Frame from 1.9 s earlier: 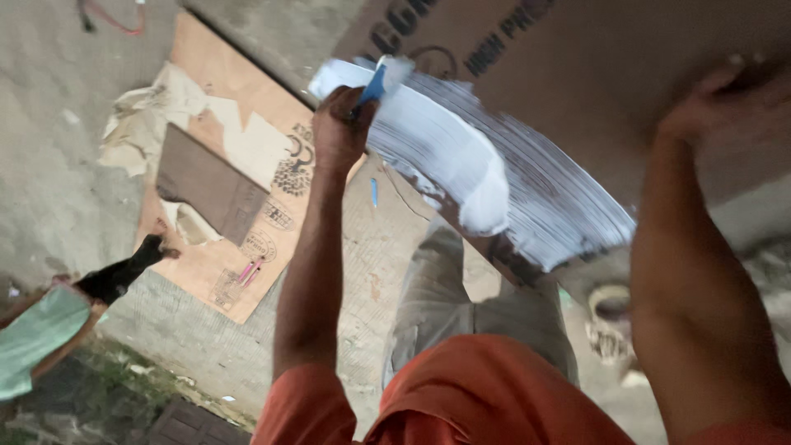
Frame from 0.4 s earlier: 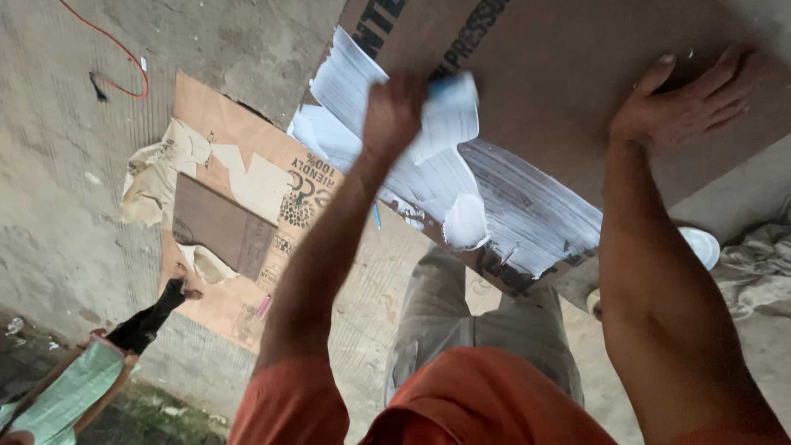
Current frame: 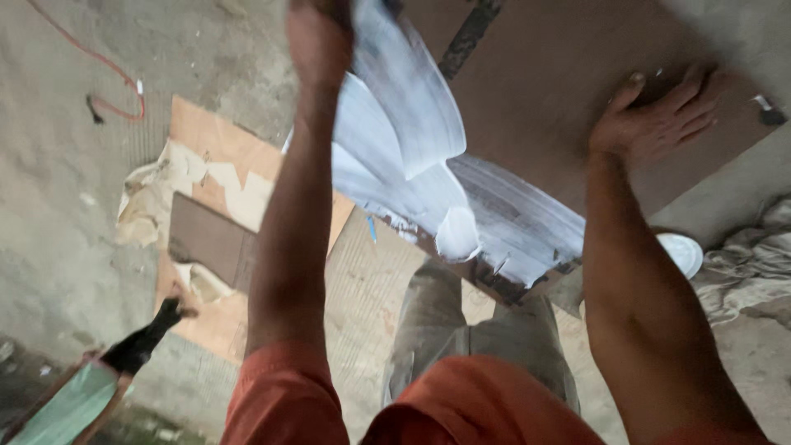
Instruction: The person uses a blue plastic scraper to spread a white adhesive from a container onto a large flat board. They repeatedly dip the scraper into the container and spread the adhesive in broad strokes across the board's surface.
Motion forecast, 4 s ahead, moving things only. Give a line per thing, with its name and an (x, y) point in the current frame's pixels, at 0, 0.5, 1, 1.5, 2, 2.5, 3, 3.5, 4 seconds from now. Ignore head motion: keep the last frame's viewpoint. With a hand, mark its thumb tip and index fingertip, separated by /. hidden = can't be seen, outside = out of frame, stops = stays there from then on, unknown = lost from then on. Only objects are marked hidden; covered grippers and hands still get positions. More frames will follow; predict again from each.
blue plastic scraper: (384, 76) (316, 28) (286, 98) (311, 113) (337, 110) (359, 75) (405, 118) (331, 31) hidden
left hand: outside (302, 43)/(295, 46) (281, 117)/(275, 117) (301, 122)/(300, 125) (328, 117)/(330, 121) (354, 86)/(349, 80) (384, 118)/(380, 118) (327, 52)/(319, 58) (319, 187)/(319, 184)

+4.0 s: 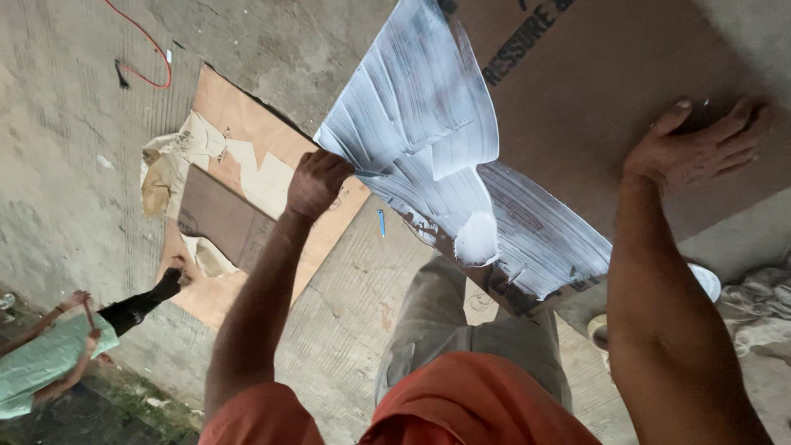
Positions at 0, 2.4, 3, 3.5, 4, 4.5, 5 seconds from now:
left hand: (345, 175)/(346, 172) outside outside outside outside outside outside
right hand: (689, 105)/(751, 97) (674, 104)/(728, 106) stops

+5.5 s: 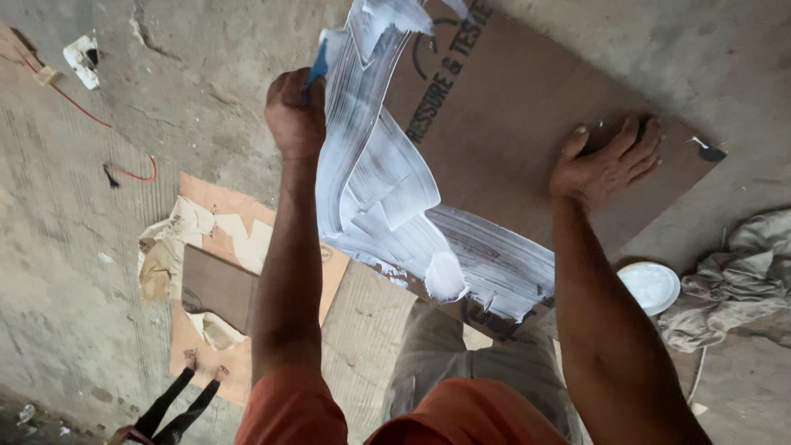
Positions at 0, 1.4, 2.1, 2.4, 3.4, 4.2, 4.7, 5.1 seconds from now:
blue plastic scraper: (324, 57) (461, 293) (462, 286) (552, 347) (427, 80) (347, 189) (402, 186) (452, 182)
left hand: (318, 80)/(312, 75) (451, 315)/(454, 309) (452, 301)/(450, 297) (533, 361)/(532, 351) (418, 82)/(413, 78) (341, 202)/(345, 193) (512, 291)/(511, 282) unknown
right hand: (584, 125)/(635, 113) (587, 94)/(660, 82) unknown

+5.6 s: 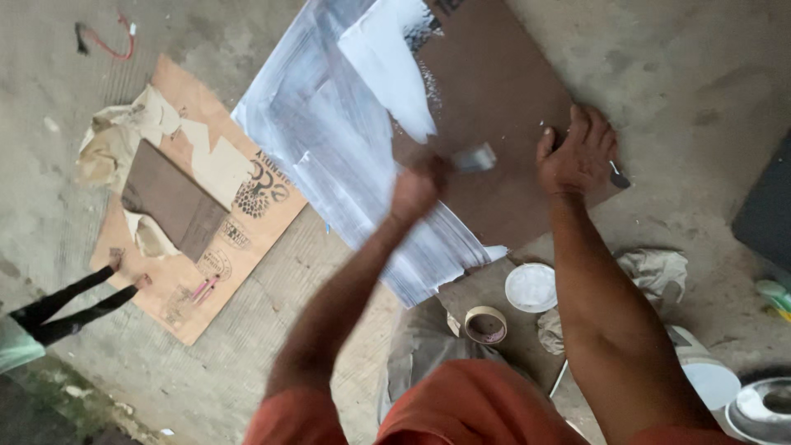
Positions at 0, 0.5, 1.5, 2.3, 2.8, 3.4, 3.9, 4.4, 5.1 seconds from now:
blue plastic scraper: (471, 159) (472, 128) (475, 51) (478, 89) outside outside outside hidden hidden
right hand: (549, 129)/(579, 100) (552, 132)/(580, 106) (546, 130)/(578, 100) (545, 131)/(576, 101) (545, 136)/(577, 106) (544, 134)/(578, 104) (542, 134)/(576, 105) (546, 123)/(578, 94) (615, 190)/(636, 174)

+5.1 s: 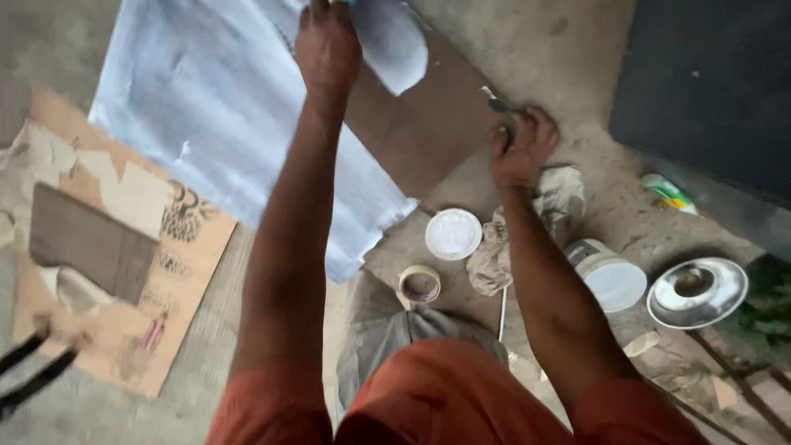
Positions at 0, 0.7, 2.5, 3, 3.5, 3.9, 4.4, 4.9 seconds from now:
blue plastic scraper: hidden hidden hidden (443, 200) (350, 94) (374, 156) (403, 228) (350, 213)
left hand: outside (363, 15)/(362, 12) (336, 68)/(332, 60) (434, 215)/(430, 208) (340, 91)/(334, 90) (416, 194)/(420, 178) (387, 245)/(389, 238) (341, 236)/(342, 227)
right hand: (503, 121)/(518, 102) (552, 101)/(591, 87) (556, 104)/(583, 90) (556, 106)/(584, 94) (559, 107)/(587, 93) (557, 102)/(590, 88) stops

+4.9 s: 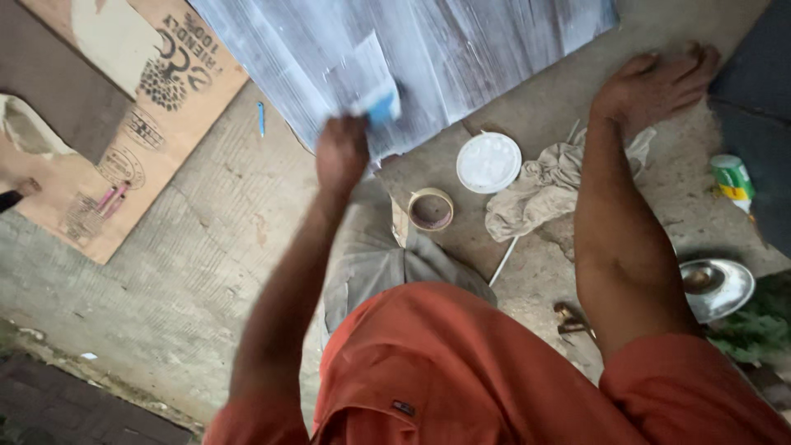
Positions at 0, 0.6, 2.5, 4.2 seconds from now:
blue plastic scraper: (379, 106) (309, 22) (371, 173) hidden
left hand: (361, 131)/(366, 121) (297, 36)/(294, 43) (351, 171)/(358, 164) outside
right hand: (673, 32)/(717, 21) (668, 26)/(709, 19) (673, 55)/(719, 48) (651, 63)/(677, 62)

